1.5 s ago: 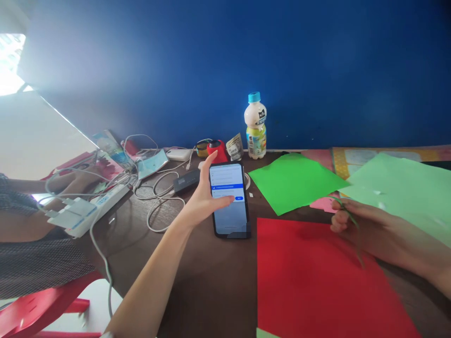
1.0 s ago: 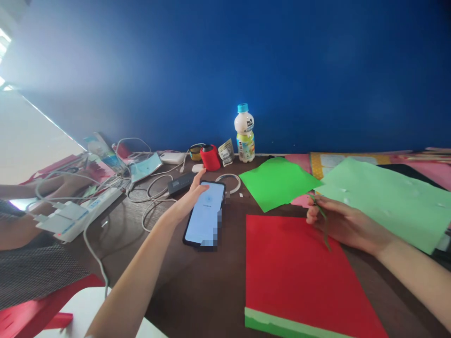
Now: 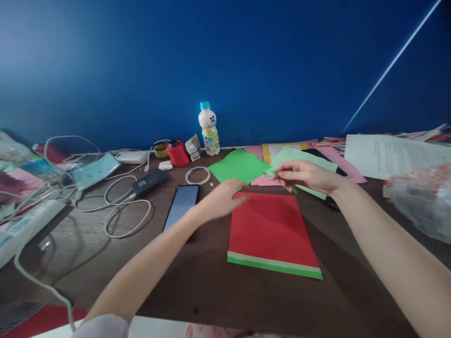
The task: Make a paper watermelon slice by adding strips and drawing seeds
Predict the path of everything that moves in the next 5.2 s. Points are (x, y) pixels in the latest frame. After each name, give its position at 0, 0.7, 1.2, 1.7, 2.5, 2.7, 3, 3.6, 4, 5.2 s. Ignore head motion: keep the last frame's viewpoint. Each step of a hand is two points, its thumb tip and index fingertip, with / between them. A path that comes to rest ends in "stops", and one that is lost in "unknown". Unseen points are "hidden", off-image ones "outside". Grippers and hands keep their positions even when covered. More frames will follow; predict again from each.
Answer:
thin green paper strip: (273, 173) (260, 195) (254, 197) (254, 191) (255, 200) (254, 198) (254, 186) (253, 189) (263, 191) (258, 196)
left hand: (252, 198)/(252, 192) (248, 195)/(249, 201) (237, 199)/(237, 201) (237, 197)/(235, 199) (234, 203)/(232, 204) (234, 201)/(232, 200) (231, 190)/(230, 192) (232, 192)/(231, 194) (244, 191)/(243, 193) (235, 198)/(233, 199)
right hand: (277, 177)/(276, 181) (268, 197)/(266, 198) (270, 196)/(272, 201) (275, 186)/(280, 191) (278, 196)/(288, 200) (277, 194)/(287, 198) (274, 184)/(285, 190) (272, 186)/(281, 192) (273, 187)/(279, 191) (278, 195)/(288, 199)

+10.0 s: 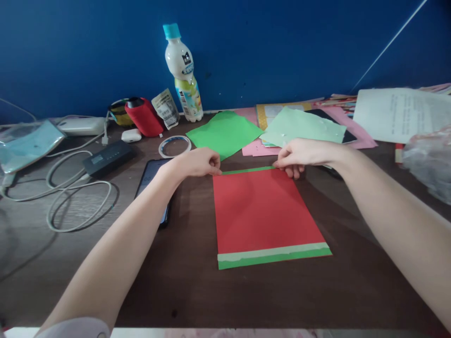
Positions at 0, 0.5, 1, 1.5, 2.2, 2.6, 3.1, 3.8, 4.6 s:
left hand: (219, 174)/(214, 173) (219, 174)/(213, 173) (219, 174)/(214, 173) (219, 175)/(213, 174) (231, 172)/(238, 166) (282, 207)/(273, 174) (284, 208)/(276, 174) (284, 208)/(277, 175) unknown

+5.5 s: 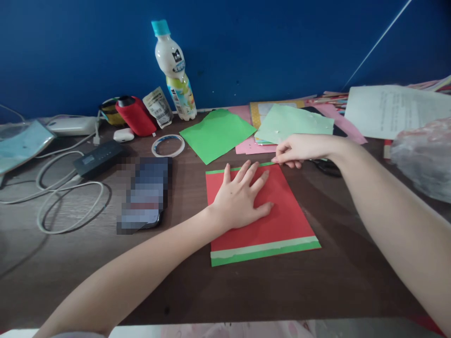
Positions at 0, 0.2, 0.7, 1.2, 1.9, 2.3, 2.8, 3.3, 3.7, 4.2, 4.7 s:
right hand: (273, 164)/(283, 166) (273, 164)/(283, 166) (273, 164)/(283, 166) (273, 165)/(283, 166) (274, 160)/(288, 163) (272, 165)/(293, 163) (262, 162)/(271, 169) (248, 162)/(262, 169) (261, 158)/(256, 158) (243, 187)/(238, 165) (242, 190)/(243, 165)

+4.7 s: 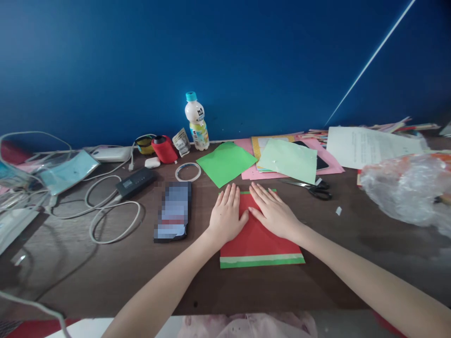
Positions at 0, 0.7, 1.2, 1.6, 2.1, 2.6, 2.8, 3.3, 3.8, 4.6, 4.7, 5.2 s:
black smartphone with lit screen: (174, 212) (174, 212) (174, 211) (166, 207) (152, 204) stops
bright green paper sheet: (225, 162) (225, 162) (225, 162) (225, 162) (226, 162) (228, 162) (228, 158) (223, 155) (222, 155) (220, 151) stops
pale green paper sheet: (288, 160) (288, 160) (288, 160) (288, 160) (288, 160) (289, 158) (286, 157) (289, 153) (294, 142) (251, 151) (247, 162) (245, 171)
left hand: (246, 211)/(239, 189) (245, 210)/(238, 188) (215, 186)/(217, 176) (205, 181)/(203, 170) (189, 177)/(187, 167) (203, 179)/(205, 169) (235, 184)/(238, 173) (227, 176)/(230, 168) (226, 175)/(229, 169) (222, 153)/(233, 158) (225, 162)/(229, 161) (229, 175)/(230, 174)
right hand: (251, 209)/(250, 189) (263, 166)/(256, 163) (245, 166)/(249, 154) (245, 166)/(249, 153) (245, 165)/(250, 154) (274, 156)/(281, 146) (288, 157)/(298, 148) (281, 172)/(278, 159) (313, 142)/(302, 139) (257, 169)/(244, 165) (249, 179)/(239, 177) (246, 186)/(243, 189)

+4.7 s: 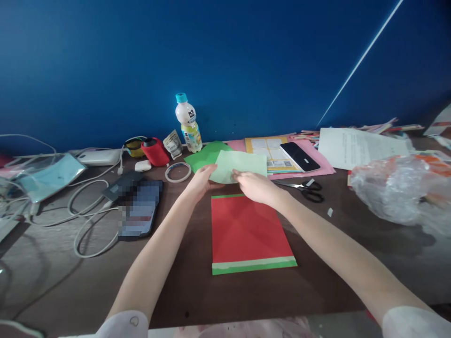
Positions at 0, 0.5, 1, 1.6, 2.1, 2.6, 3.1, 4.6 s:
pale green paper sheet: (239, 166) (236, 176) (237, 180) (237, 179) (235, 184) stops
left hand: (217, 165)/(222, 165) (221, 180)/(222, 178) (235, 210)/(232, 208) (234, 207)/(232, 204) (229, 207)/(230, 209) (226, 205)/(221, 210) (224, 208)/(217, 210) (223, 210)/(210, 211)
right hand: (241, 183)/(232, 181) (239, 190)/(236, 193) (247, 203)/(246, 206) (248, 202)/(244, 203) (246, 206)/(250, 207) (246, 202)/(254, 204) stops

